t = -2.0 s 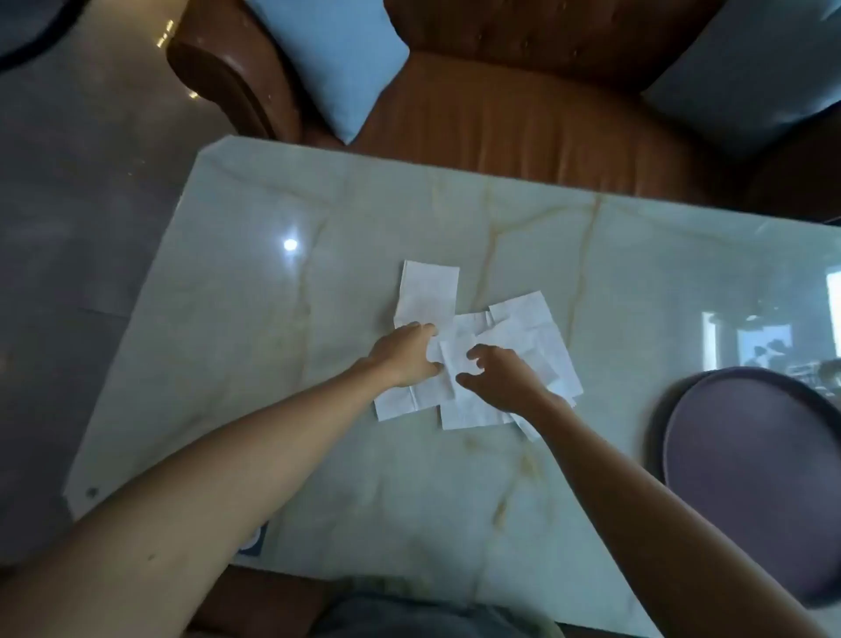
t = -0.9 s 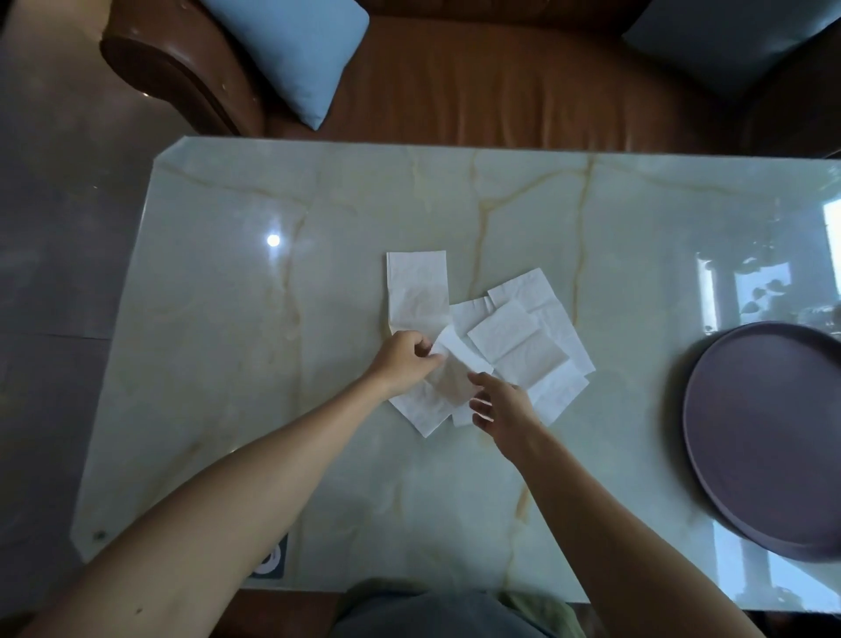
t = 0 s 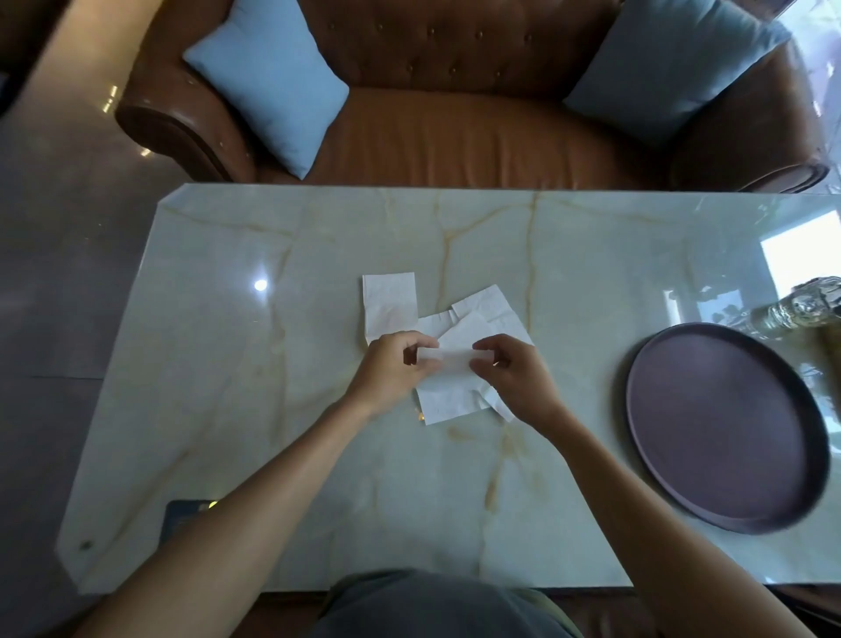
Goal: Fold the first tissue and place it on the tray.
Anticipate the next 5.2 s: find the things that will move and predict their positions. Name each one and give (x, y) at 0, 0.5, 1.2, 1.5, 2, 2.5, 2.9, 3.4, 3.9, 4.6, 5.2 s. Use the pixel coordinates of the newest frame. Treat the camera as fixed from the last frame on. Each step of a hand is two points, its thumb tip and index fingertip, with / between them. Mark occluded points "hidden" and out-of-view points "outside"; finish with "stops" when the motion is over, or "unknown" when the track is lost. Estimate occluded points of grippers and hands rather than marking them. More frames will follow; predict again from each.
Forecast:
white paper tissue: (453, 360) (454, 366) (448, 376) (463, 397) (450, 387) (451, 379) (452, 378) (457, 388) (450, 383) (493, 391) (634, 402)
left hand: (437, 362)/(435, 346) (440, 359)/(443, 361) (426, 348)/(424, 356) (449, 380)/(444, 390) (436, 357)/(456, 372) (437, 347)/(456, 362) (436, 355)/(436, 357) (456, 349)/(454, 364) (439, 347)/(440, 355) (467, 394)/(466, 391) (613, 392)/(616, 397)
right hand: (476, 362)/(474, 353) (470, 357)/(471, 362) (476, 379)/(478, 383) (481, 382)/(484, 385) (477, 363)/(472, 372) (468, 391)/(472, 398) (475, 384)/(473, 392) (464, 366)/(480, 388) (490, 372)/(486, 388) (506, 407)/(497, 409) (678, 427)/(671, 427)

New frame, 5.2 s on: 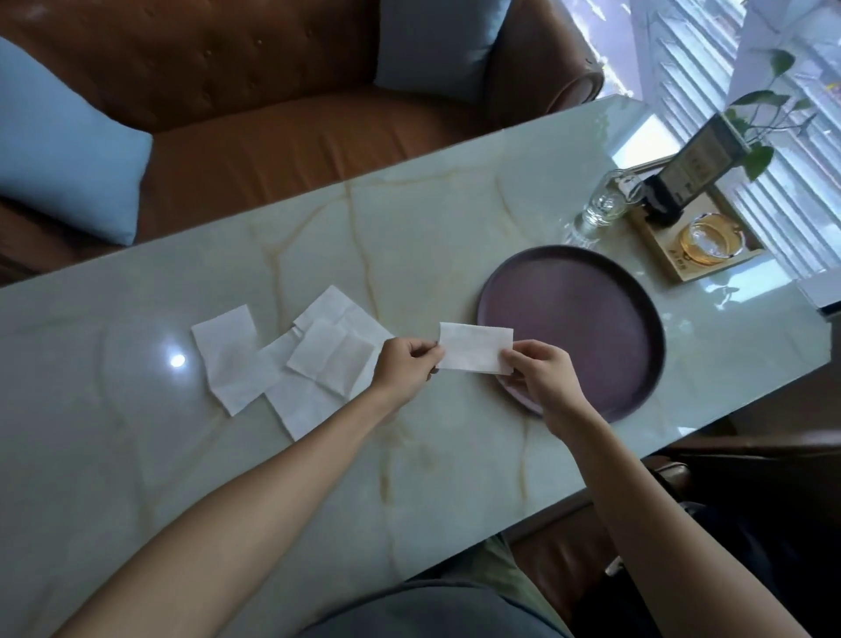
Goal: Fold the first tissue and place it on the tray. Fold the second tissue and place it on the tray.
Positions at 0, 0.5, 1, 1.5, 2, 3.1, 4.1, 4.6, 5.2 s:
white paper tissue: (474, 349) (557, 332) (562, 341) (572, 335) stops
white paper tissue: (330, 357) (330, 357) (330, 357) (330, 357) (331, 354) (323, 335) (312, 349) (313, 348) (296, 346)
left hand: (439, 350)/(445, 353) (534, 324)/(535, 325) (542, 332)/(544, 334) (468, 314)/(456, 316) (331, 360)/(314, 369) (297, 335)/(311, 349) (251, 348)/(277, 328) (266, 333)/(287, 334) (275, 317)/(284, 325)
right hand: (501, 359)/(496, 361) (592, 336)/(592, 339) (596, 339)/(590, 348) (499, 299)/(507, 300) (371, 347)/(378, 323) (339, 318)/(347, 335) (320, 293)/(311, 321) (308, 327)/(305, 325) (280, 320)/(295, 329)

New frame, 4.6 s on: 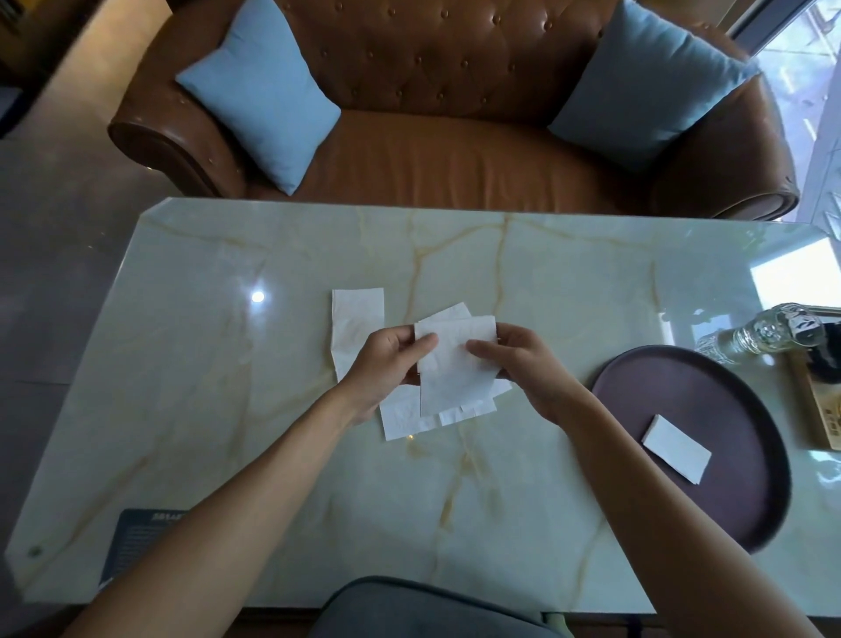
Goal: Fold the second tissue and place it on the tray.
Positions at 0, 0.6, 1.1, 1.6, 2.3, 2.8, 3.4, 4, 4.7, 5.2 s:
white paper tissue: (457, 362) (449, 355) (439, 342) (444, 353) (448, 350) (447, 358) (474, 371) (607, 409) (682, 447) (668, 451)
left hand: (433, 335)/(444, 341) (453, 326)/(453, 335) (424, 308)/(431, 319) (433, 330)/(423, 293) (437, 357)/(440, 343) (431, 360)/(431, 349) (460, 347)/(461, 359) (612, 385)/(614, 394) (672, 425)/(668, 423) (660, 425)/(661, 420)
right hand: (469, 344)/(462, 340) (453, 329)/(459, 341) (491, 321)/(486, 335) (468, 342)/(466, 327) (465, 369)/(459, 346) (466, 350)/(466, 347) (493, 345)/(509, 369) (684, 393)/(642, 394) (722, 457)/(712, 458) (707, 467)/(704, 463)

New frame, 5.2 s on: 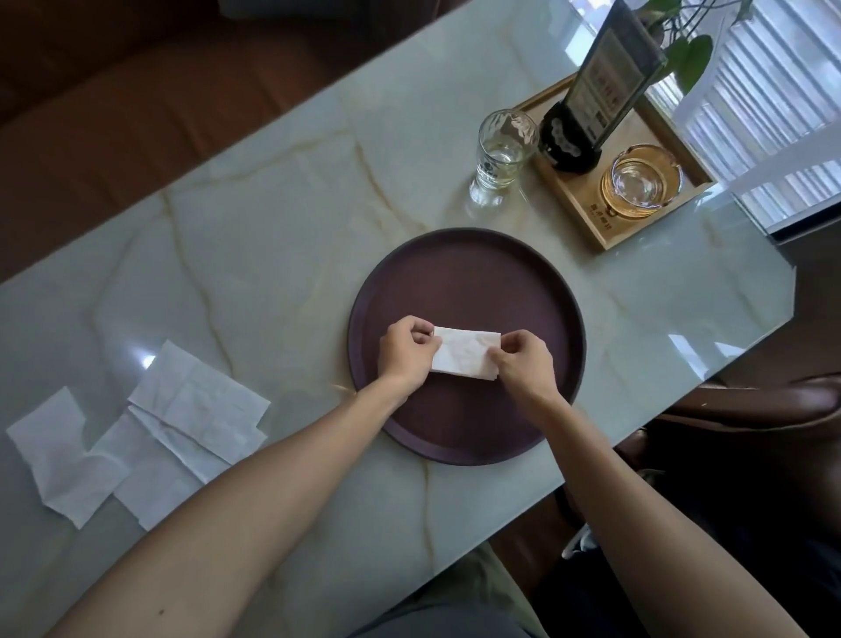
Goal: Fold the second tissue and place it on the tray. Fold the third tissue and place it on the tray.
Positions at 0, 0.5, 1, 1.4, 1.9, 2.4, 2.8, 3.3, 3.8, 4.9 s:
white paper tissue: (201, 401) (201, 401) (201, 401) (201, 401) (197, 416) (180, 416) (199, 426) (156, 463) (139, 465) (101, 493)
left hand: (435, 340)/(433, 333) (404, 341)/(401, 338) (226, 397)/(227, 393) (145, 457)/(143, 455) (161, 433)/(166, 428) (137, 418)/(158, 436) (180, 438)/(183, 442) (99, 484)/(113, 474) (83, 492)/(91, 473) outside/(12, 469)
right hand: (497, 352)/(497, 346) (494, 333)/(502, 342) (280, 350)/(295, 347) (206, 417)/(227, 383) (202, 414)/(216, 406) (172, 416)/(174, 418) (185, 429)/(186, 433) (150, 432)/(163, 433) (124, 453)/(126, 426) (87, 478)/(91, 474)

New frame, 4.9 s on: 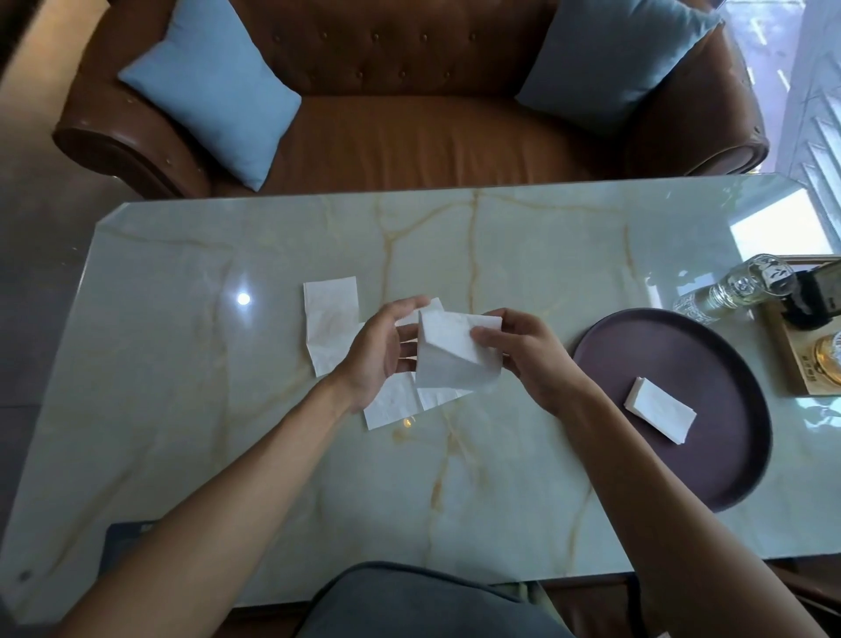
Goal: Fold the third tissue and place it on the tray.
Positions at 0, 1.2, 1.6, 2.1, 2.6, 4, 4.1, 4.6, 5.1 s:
white paper tissue: (457, 350) (454, 344) (454, 347) (452, 337) (451, 332) (445, 340) (444, 345) (448, 355) (450, 358)
left hand: (416, 308)/(438, 304) (444, 342)/(439, 319) (435, 329)/(440, 325) (433, 308)/(441, 314) (440, 302)/(441, 311) (435, 352)/(438, 351) (440, 355)/(446, 342) (435, 330)/(446, 330) (432, 329)/(448, 337)
right hand: (473, 334)/(474, 333) (474, 323)/(470, 333) (471, 325)/(470, 334) (457, 307)/(458, 312) (454, 303)/(452, 308) (465, 300)/(467, 298) (463, 314)/(462, 304) (465, 329)/(463, 312) (465, 323)/(459, 314)

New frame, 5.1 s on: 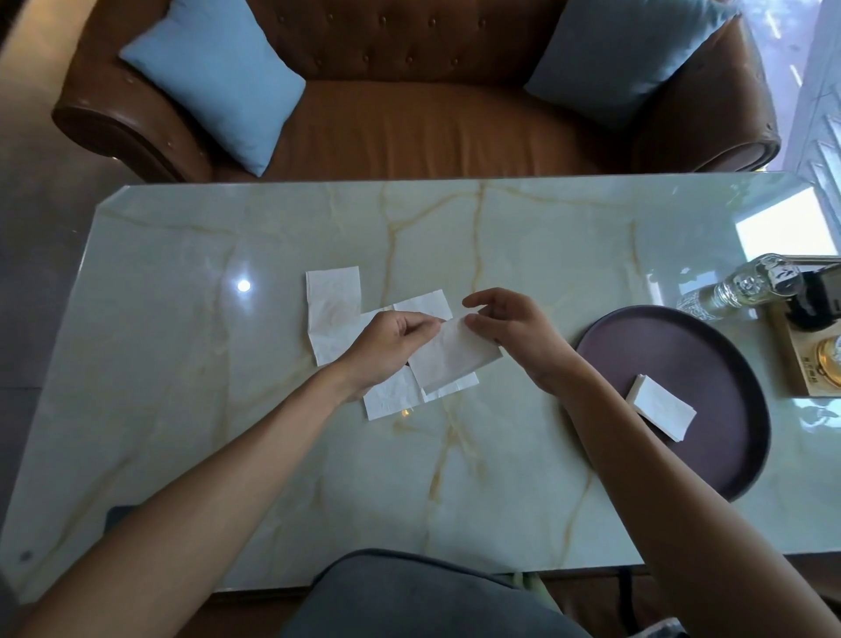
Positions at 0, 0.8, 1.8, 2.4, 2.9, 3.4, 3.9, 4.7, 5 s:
white paper tissue: (453, 351) (452, 346) (447, 357) (432, 354) (469, 339) (524, 357) (622, 398) (663, 407) (659, 407)
left hand: (436, 322)/(452, 330) (440, 331)/(448, 340) (446, 328)/(451, 336) (430, 328)/(432, 338) (398, 311)/(403, 320) (510, 340)/(509, 341) (600, 385)/(602, 382) (641, 389)/(638, 386) (642, 386)/(633, 384)
right hand: (469, 317)/(463, 307) (471, 320)/(465, 311) (449, 326)/(451, 330) (473, 316)/(469, 302) (483, 316)/(482, 321) (545, 343)/(543, 348) (642, 409)/(640, 409) (695, 418)/(687, 419) (693, 417)/(691, 422)

